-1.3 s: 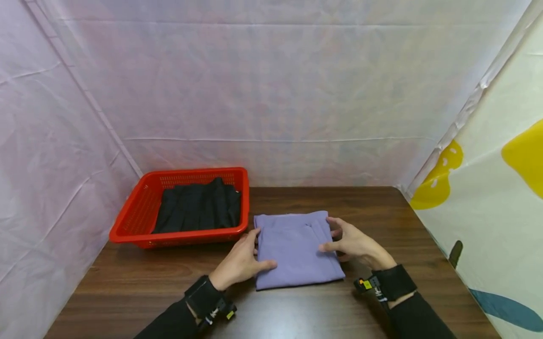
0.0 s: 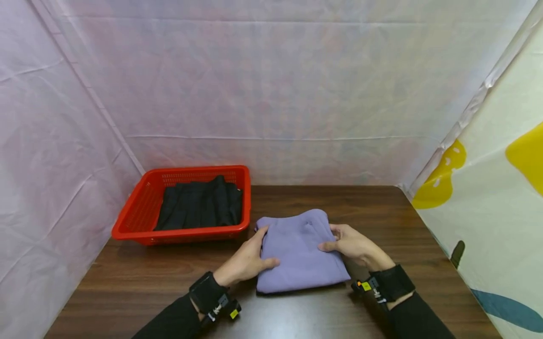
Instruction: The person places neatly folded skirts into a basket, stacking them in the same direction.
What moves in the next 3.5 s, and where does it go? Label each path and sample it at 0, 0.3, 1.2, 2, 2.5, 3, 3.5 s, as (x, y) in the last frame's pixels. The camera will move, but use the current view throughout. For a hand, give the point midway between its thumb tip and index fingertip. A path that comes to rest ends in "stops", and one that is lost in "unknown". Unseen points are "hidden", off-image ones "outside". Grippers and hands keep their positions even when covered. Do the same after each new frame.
folded lavender skirt: (300, 251) (301, 247) (298, 233) (279, 208) (261, 195) (242, 191) (217, 191)
left hand: (272, 241) (273, 236) (268, 222) (250, 199) (234, 188) (216, 183) (193, 182)
right hand: (313, 238) (315, 233) (316, 219) (301, 199) (284, 185) (262, 180) (239, 182)

